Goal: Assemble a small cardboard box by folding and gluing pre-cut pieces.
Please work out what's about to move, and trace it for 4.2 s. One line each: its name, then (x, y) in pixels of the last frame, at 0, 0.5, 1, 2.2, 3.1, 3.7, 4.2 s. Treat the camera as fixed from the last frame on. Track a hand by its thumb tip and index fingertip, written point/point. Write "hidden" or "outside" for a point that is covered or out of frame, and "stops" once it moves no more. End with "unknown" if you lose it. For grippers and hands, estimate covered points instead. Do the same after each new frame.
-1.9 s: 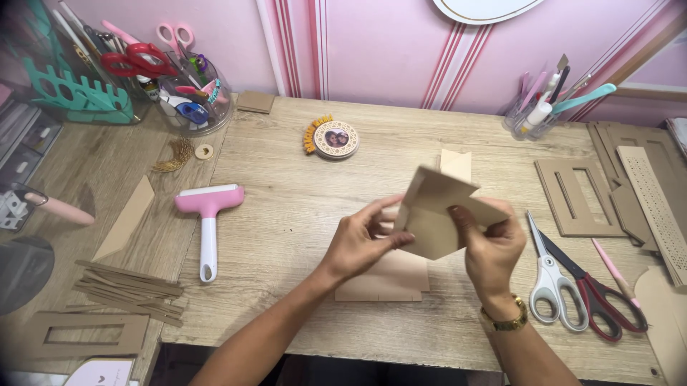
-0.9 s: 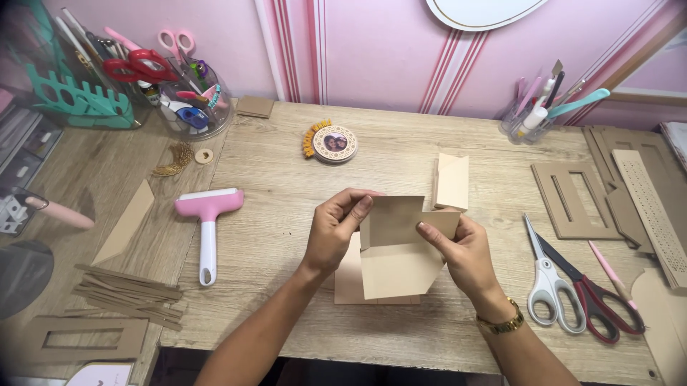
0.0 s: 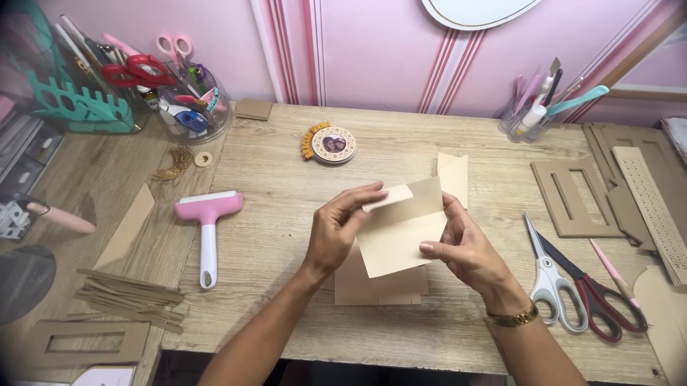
beige cardboard box piece: (401, 228) (402, 266) (404, 255) (400, 263) stops
white glue bottle with yellow tip: (531, 120) (531, 120) (540, 114) (425, 245) (425, 248) (440, 239) (447, 234)
left hand: (370, 210)/(386, 195) (404, 233)/(408, 212) (394, 228)/(402, 220) (396, 238)/(405, 215) (397, 240)/(405, 216) (389, 240)/(406, 218) (391, 243)/(407, 222)
right hand: (423, 243)/(425, 189) (418, 229)/(420, 225) (525, 115)/(562, 105) (422, 252)/(427, 234) (421, 256)/(425, 239) (435, 243)/(441, 228) (445, 237)/(448, 230)

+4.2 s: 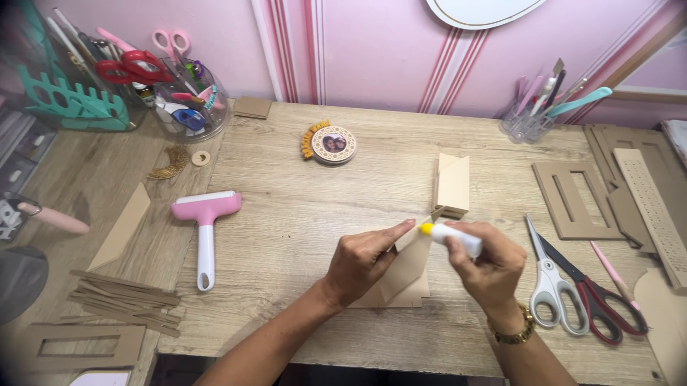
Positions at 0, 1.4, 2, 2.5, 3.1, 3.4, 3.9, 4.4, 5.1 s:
beige cardboard box piece: (406, 266) (409, 256) (409, 247) (417, 234) (418, 238) (416, 238) (416, 239) (416, 244) (409, 241)
white glue bottle with yellow tip: (453, 238) (538, 169) (537, 120) stops
left hand: (395, 246)/(411, 224) (383, 240)/(408, 220) (380, 218)/(395, 205) (384, 233)/(410, 214) (410, 233)/(415, 216) (408, 228)/(414, 217) (416, 254)/(416, 219) (412, 239)/(412, 229) (409, 237)/(412, 233)
right hand: (449, 240)/(452, 232) (530, 162)/(538, 170) (505, 155)/(510, 156) (435, 231)/(440, 225) (430, 228)/(452, 207) (419, 232)/(426, 214) (424, 228)/(430, 219) (424, 230)/(429, 224) (423, 238)/(425, 231)

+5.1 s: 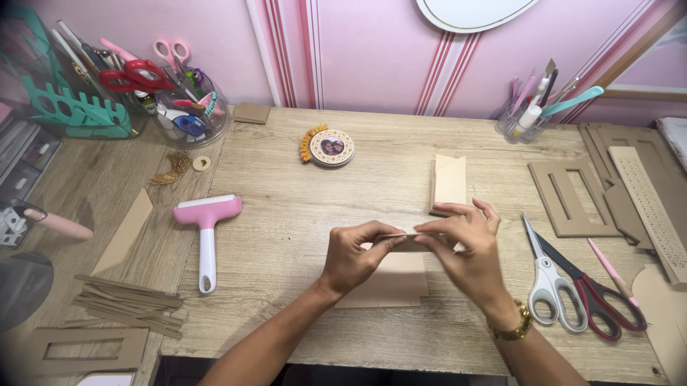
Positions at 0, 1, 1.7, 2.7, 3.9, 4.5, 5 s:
beige cardboard box piece: (404, 240) (408, 240) (411, 239) (410, 239) (413, 225) (415, 243) (415, 245)
left hand: (403, 236)/(406, 232) (406, 240)/(408, 238) (405, 239)/(409, 238) (400, 235)/(401, 235) (400, 236)/(393, 202) (404, 250)/(401, 214) (403, 246)/(411, 226)
right hand: (418, 238)/(419, 230) (415, 237)/(413, 236) (420, 238)/(418, 236) (420, 238)/(419, 235) (432, 233)/(444, 199) (433, 248)/(442, 215) (431, 243)/(433, 222)

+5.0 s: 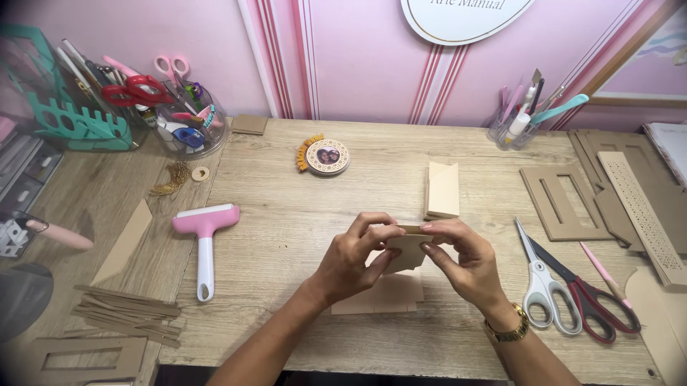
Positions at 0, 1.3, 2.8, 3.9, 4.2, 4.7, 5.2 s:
white glue bottle with yellow tip: (517, 128) (517, 128) (517, 128) (450, 259) (448, 257) (452, 256) (429, 259)
left hand: (396, 250)/(403, 231) (394, 243)/(399, 237) (398, 255)/(406, 251) (400, 254)/(407, 250) (400, 256)/(408, 249) (397, 254)/(404, 246) (401, 255)/(405, 244)
right hand: (423, 247)/(425, 226) (411, 251)/(410, 227) (505, 150)/(506, 146) (448, 267)/(452, 249) (450, 262)/(451, 248) (454, 262)/(455, 246) (428, 267)/(431, 251)

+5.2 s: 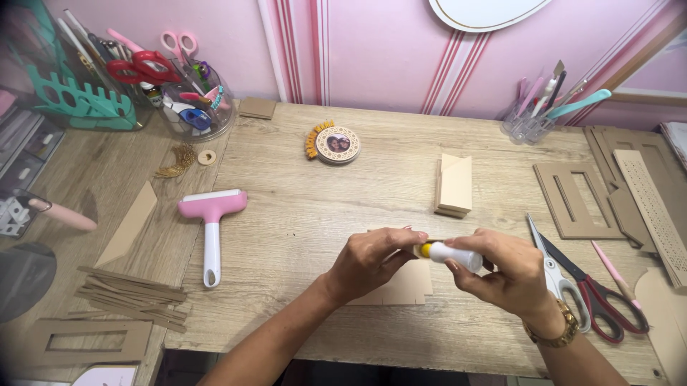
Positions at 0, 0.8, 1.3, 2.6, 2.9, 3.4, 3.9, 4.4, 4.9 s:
beige cardboard box piece: (420, 248) (428, 245) (407, 222) (400, 221) stops
white glue bottle with yellow tip: (452, 255) (493, 270) (500, 267) (450, 271) (449, 269) (460, 260) (459, 258) (473, 243) (512, 248)
left hand: (416, 249)/(422, 238) (419, 253)/(413, 232) (407, 247)/(421, 246) (410, 243)/(414, 244) (403, 243)/(416, 244) (405, 242)/(416, 244) (404, 244)/(418, 245) (405, 242)/(417, 243) (409, 240)/(415, 240)
right hand: (446, 263)/(450, 246) (493, 273)/(501, 257) (507, 266)/(505, 256) (450, 273)/(458, 260) (445, 269)/(453, 258) (457, 260)/(463, 252) (455, 258)/(462, 253) (467, 239)/(471, 236) (524, 238)/(511, 244)

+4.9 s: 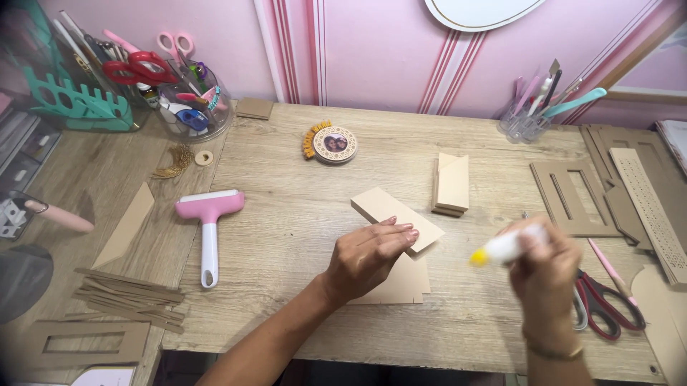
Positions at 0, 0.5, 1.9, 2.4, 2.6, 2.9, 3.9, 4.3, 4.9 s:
beige cardboard box piece: (397, 218) (413, 230) (409, 246) (414, 237) (411, 229) (406, 212) (425, 243) (425, 242) (416, 263)
white glue bottle with yellow tip: (509, 247) (546, 114) (533, 121) stops
left hand: (407, 239)/(412, 240) (408, 241)/(400, 215) (409, 234)/(394, 211) (416, 247)/(400, 223) (411, 244)/(399, 224) (409, 238)/(404, 223) (412, 255)/(401, 243) (415, 251)/(405, 237) (407, 237)/(388, 204)
right hand: (521, 236)/(508, 242) (537, 107)/(549, 114) (422, 241)/(433, 228) (418, 248)/(430, 240) (418, 247)/(433, 233) (421, 247)/(438, 220) (478, 265)/(472, 227) unknown

